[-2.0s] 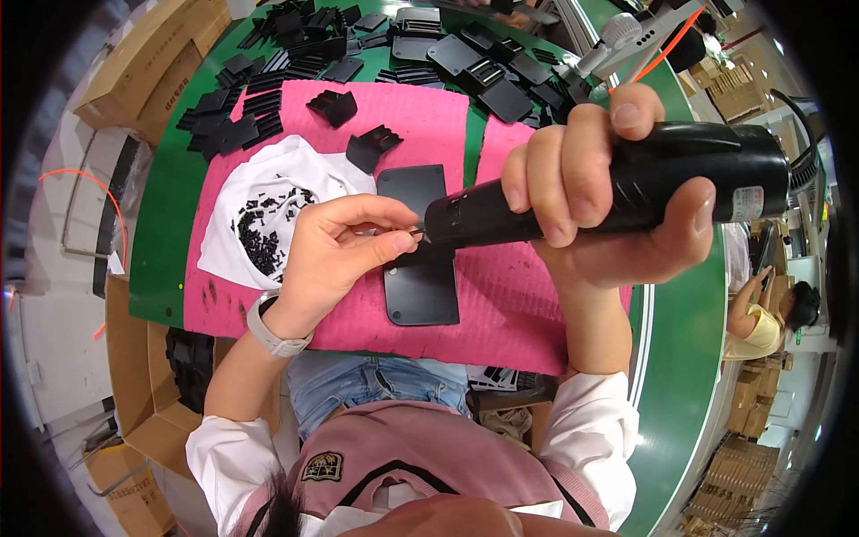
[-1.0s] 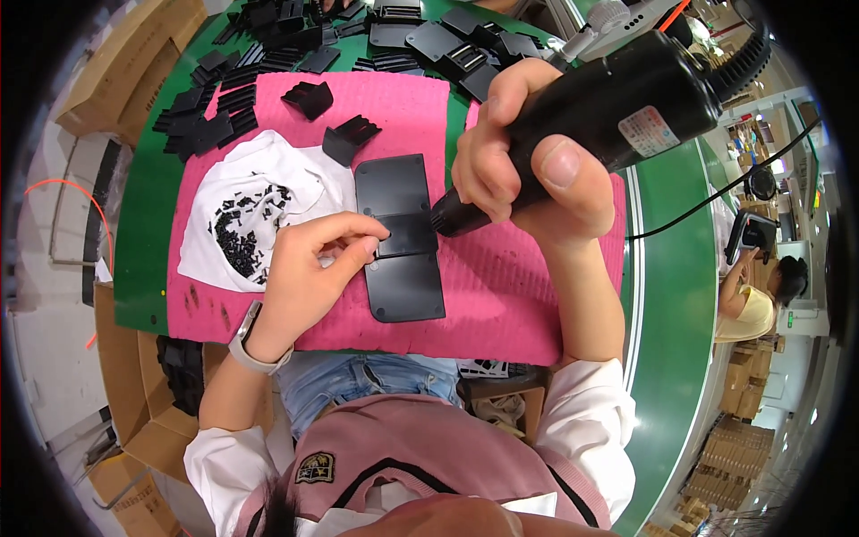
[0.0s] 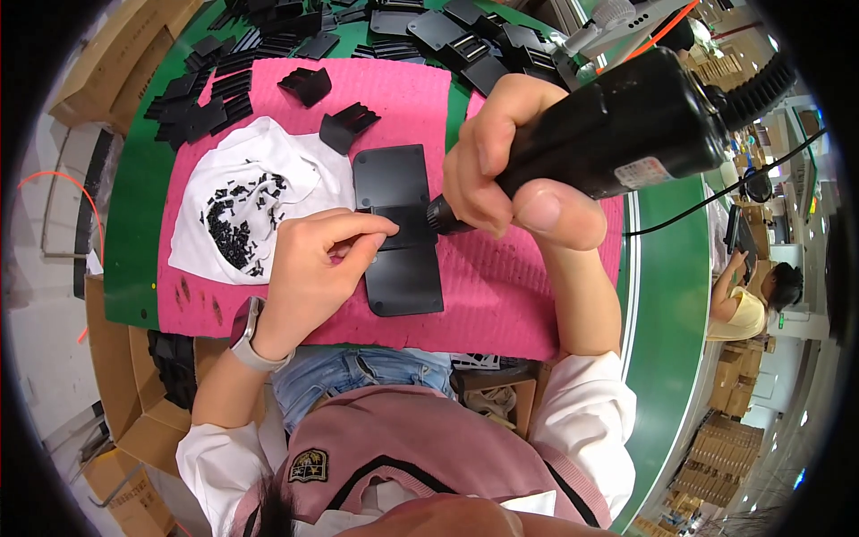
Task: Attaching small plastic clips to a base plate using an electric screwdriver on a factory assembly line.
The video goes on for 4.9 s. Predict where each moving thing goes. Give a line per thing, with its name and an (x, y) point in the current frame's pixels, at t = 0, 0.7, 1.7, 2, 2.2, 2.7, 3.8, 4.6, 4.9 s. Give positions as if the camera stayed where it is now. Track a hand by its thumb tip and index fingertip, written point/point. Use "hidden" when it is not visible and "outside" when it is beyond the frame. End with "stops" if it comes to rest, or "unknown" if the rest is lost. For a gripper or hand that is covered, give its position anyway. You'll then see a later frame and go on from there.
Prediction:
black electric screwdriver: (584, 145) (573, 174) (563, 174) (541, 160) (526, 144) (485, 172) (620, 212) stops
black plastic base plate: (399, 231) (399, 231) (398, 237) (402, 233) (398, 234) (397, 246) (381, 259) hidden hidden
left hand: (373, 237)/(384, 228) (363, 224)/(358, 222) (369, 211)/(355, 191) (384, 221)/(375, 207) (382, 223)/(371, 211) (387, 224)/(370, 210) (304, 237)/(323, 181) (125, 365)/(135, 360) (74, 335)/(73, 322)
right hand: (514, 207)/(489, 143) (731, 209)/(652, 102) (583, 195)/(483, 106) (438, 218)/(431, 145) (408, 207)/(412, 146) (353, 236)/(384, 167) (370, 305)/(382, 248) (528, 98)/(522, 66) (565, 89)/(566, 73)

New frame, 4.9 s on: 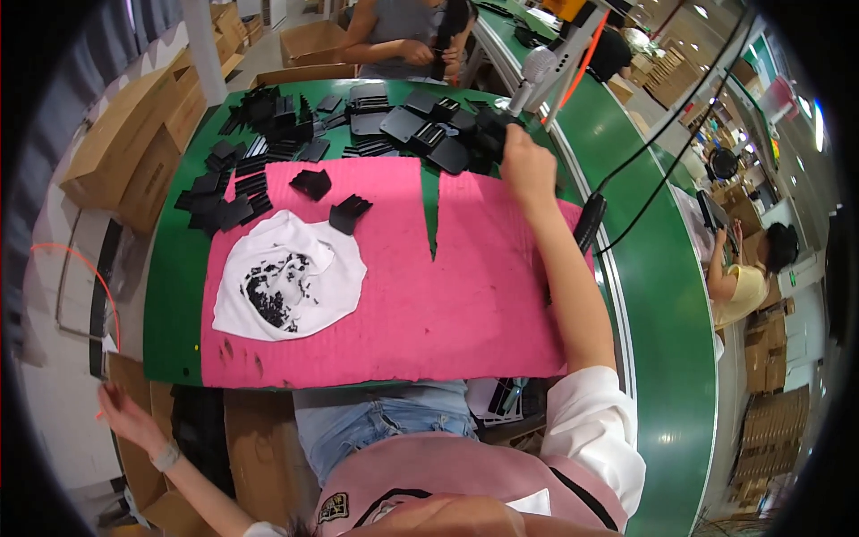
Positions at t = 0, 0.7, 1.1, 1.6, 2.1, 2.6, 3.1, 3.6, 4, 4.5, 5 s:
black electric screwdriver: (587, 228) (587, 228) (587, 228) (587, 228) (587, 228) (587, 228) (575, 245) (527, 159) (514, 194) (491, 195) (465, 198)
black plastic base plate: (491, 132) (314, 244) (309, 243) (323, 252) (331, 263) (400, 284) (401, 286) (401, 286) (401, 286) (401, 286) (407, 290)
small black plastic clip: hidden (365, 152) (363, 149) (343, 234) (338, 258) (404, 280) (405, 282) (405, 282) (405, 282) (405, 282) (414, 289)
left hand: (105, 392)/(105, 381) (299, 241)/(303, 216) (294, 240)/(302, 216) (311, 249)/(315, 221) (323, 259)/(330, 234) (261, 285)/(254, 274) (253, 259)/(249, 261) (352, 245)/(366, 255) (375, 255)/(384, 255) (380, 285)/(373, 252) (390, 289)/(376, 257)
right hand: (511, 150)/(509, 136) (381, 154)/(358, 142) (377, 149)/(375, 133) (361, 256)/(346, 236) (357, 283)/(345, 256) (425, 301)/(416, 277) (563, 225)/(599, 215) (554, 164)/(511, 111) (599, 188)/(524, 130) (562, 172)/(492, 139) (443, 224)/(418, 185)

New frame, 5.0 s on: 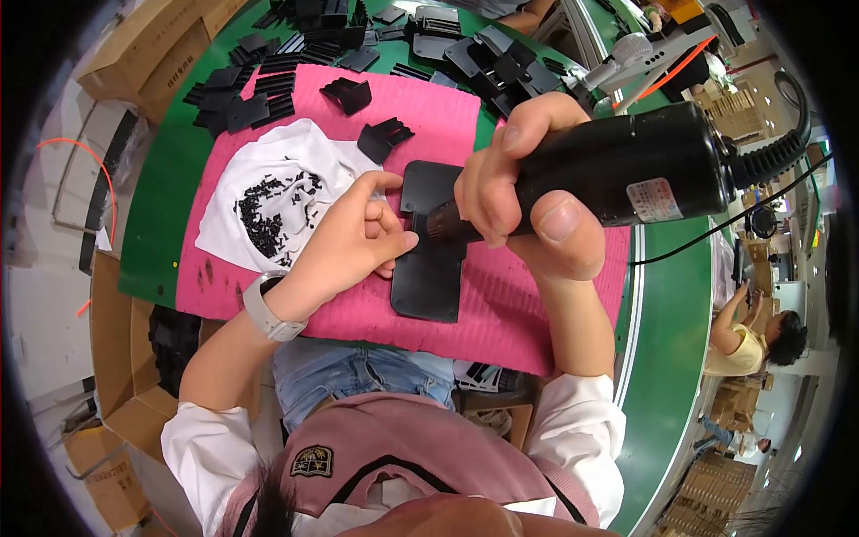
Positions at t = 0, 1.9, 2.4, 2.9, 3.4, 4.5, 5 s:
black electric screwdriver: (584, 177) (602, 195) (592, 205) (636, 198) (606, 176) (599, 231) (632, 251)
black plastic base plate: (431, 243) (434, 241) (434, 241) (437, 236) (432, 235) (419, 235) (451, 240)
small black plastic clip: (440, 244) (441, 248) (441, 239) (442, 231) (436, 230) hidden (460, 275)
tiny black screw: hidden (420, 240) (418, 244) (492, 242) hidden hidden hidden
left hand: (412, 238)/(404, 194) (406, 235)/(415, 229) (410, 254)/(410, 239) (425, 261)/(410, 200) (416, 251)/(411, 207) (410, 257)/(454, 241) (458, 221)/(456, 161)
right hand: (542, 201)/(509, 130) (708, 203)/(644, 125) (687, 212)/(629, 143) (683, 206)/(617, 143) (556, 189)/(541, 158) (586, 230)/(616, 201) (510, 290)/(485, 253)

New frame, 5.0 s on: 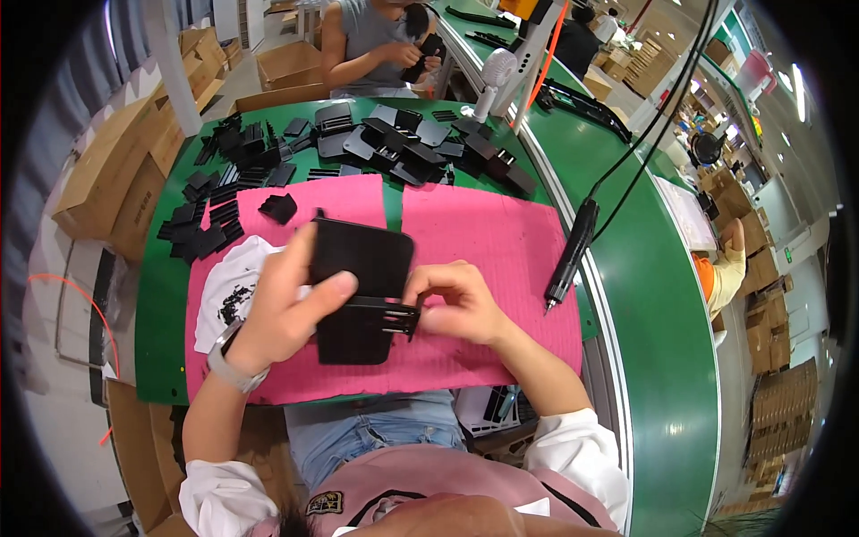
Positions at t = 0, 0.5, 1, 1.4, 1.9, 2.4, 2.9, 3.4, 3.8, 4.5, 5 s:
black electric screwdriver: (573, 252) (573, 252) (573, 252) (573, 252) (573, 252) (573, 252) (573, 252) (573, 252) (573, 252) (555, 215) (476, 176)
black plastic base plate: (360, 293) (112, 421) hidden hidden hidden hidden hidden hidden hidden hidden hidden
black plastic base plate: hidden (408, 154) (299, 159) (231, 223) (263, 245) (292, 262) (293, 267) (374, 295) stops
small black plastic clip: hidden hidden (268, 174) (268, 174) (317, 172) (281, 244) (286, 258) (373, 285) (378, 290) stops
left hand: (348, 276)/(343, 237) (88, 437)/(91, 426) (90, 369)/(95, 349) (220, 222)/(224, 204) (252, 242)/(263, 223) (276, 251)/(291, 242) (280, 257)/(297, 247) (238, 308)/(232, 291) (235, 293)/(229, 291) (240, 266)/(236, 265) (351, 244)/(362, 245)
right hand: (422, 315)/(397, 295) (414, 161)/(411, 135) (360, 185)/(345, 167) (289, 225)/(283, 209) (328, 176)/(336, 165) (313, 275)/(308, 253) (306, 288)/(299, 260) (386, 308)/(385, 282) (471, 248)/(471, 228) (545, 217)/(545, 195) (509, 139)/(459, 142)

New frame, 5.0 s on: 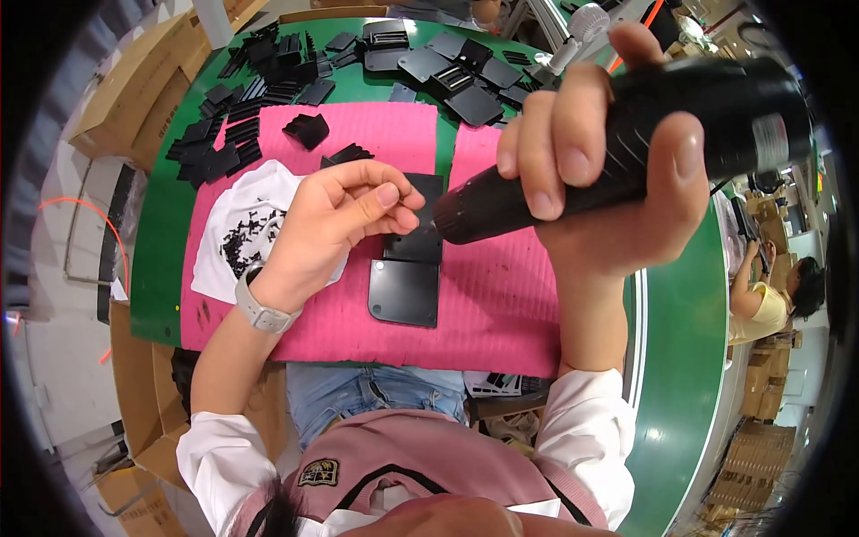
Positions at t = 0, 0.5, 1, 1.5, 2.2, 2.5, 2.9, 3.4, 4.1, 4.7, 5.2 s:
black electric screwdriver: (617, 154) (579, 145) (568, 162) (550, 175) (538, 169) (544, 170) (540, 163) (566, 186) (524, 180) (454, 164) (433, 144)
left hand: (391, 188)/(405, 190) (400, 217)/(406, 215) (395, 229)/(400, 228) (381, 237)/(384, 232) (392, 250)/(394, 244) (390, 251)/(395, 244) (391, 247)/(396, 242) (383, 236)/(385, 230) (393, 264)/(397, 252) (388, 238)/(384, 225) (390, 241)/(382, 229)
right hand: (682, 123)/(601, 94) (697, 145)/(621, 39) (653, 132)/(604, 64) (526, 191)/(519, 122) (484, 195)/(489, 151) (493, 198)/(493, 150) (485, 192)/(486, 158) (616, 173)/(579, 112) (581, 150)/(546, 96) (407, 194)/(427, 144) (386, 193)/(410, 154)

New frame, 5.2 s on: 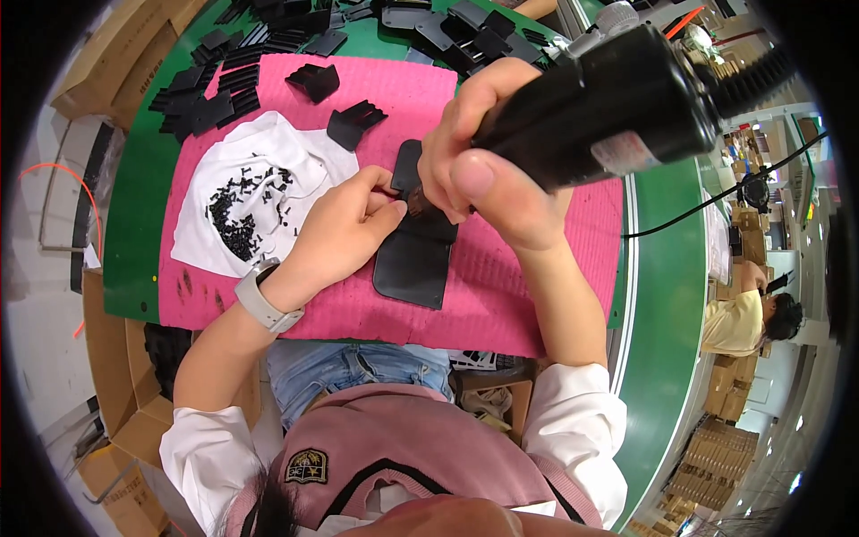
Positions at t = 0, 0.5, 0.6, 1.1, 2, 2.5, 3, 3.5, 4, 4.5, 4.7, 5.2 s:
black electric screwdriver: (564, 128) (635, 188) (628, 183) (615, 214) stops
black plastic base plate: (417, 226) (419, 219) (417, 220) (424, 234) (172, 258) hidden hidden hidden hidden hidden hidden hidden
small black plastic clip: (428, 223) (427, 216) (426, 217) (435, 239) hidden hidden hidden hidden hidden hidden hidden hidden
black plastic base plate: hidden hidden hidden hidden (527, 62) (492, 63) (350, 111) (260, 97) (220, 106) (253, 100) (256, 114) (288, 150)
small black plastic clip: hidden hidden hidden hidden hidden hidden hidden hidden (352, 31) (321, 107) (341, 104) (333, 150)
left hand: (397, 211)/(387, 196) (402, 209)/(392, 185) (400, 223)/(389, 180) (386, 283)/(402, 243) (130, 273)/(139, 236) (110, 370)/(125, 359) (289, 144)/(304, 102) (234, 96)/(250, 74) (242, 88)/(271, 77) (292, 115)/(296, 87) (297, 118)/(302, 93) (308, 133)/(313, 98)
right hand: (450, 164)/(470, 122) (612, 182)/(593, 107) (611, 165)/(613, 123) (477, 252)/(451, 174) (396, 247)/(351, 184) (510, 57)/(513, 31) (398, 169)/(383, 125) (348, 46)/(316, 30) (377, 27)/(379, 17) (339, 99)/(354, 76) (355, 90)/(363, 81) (342, 137)/(353, 89)

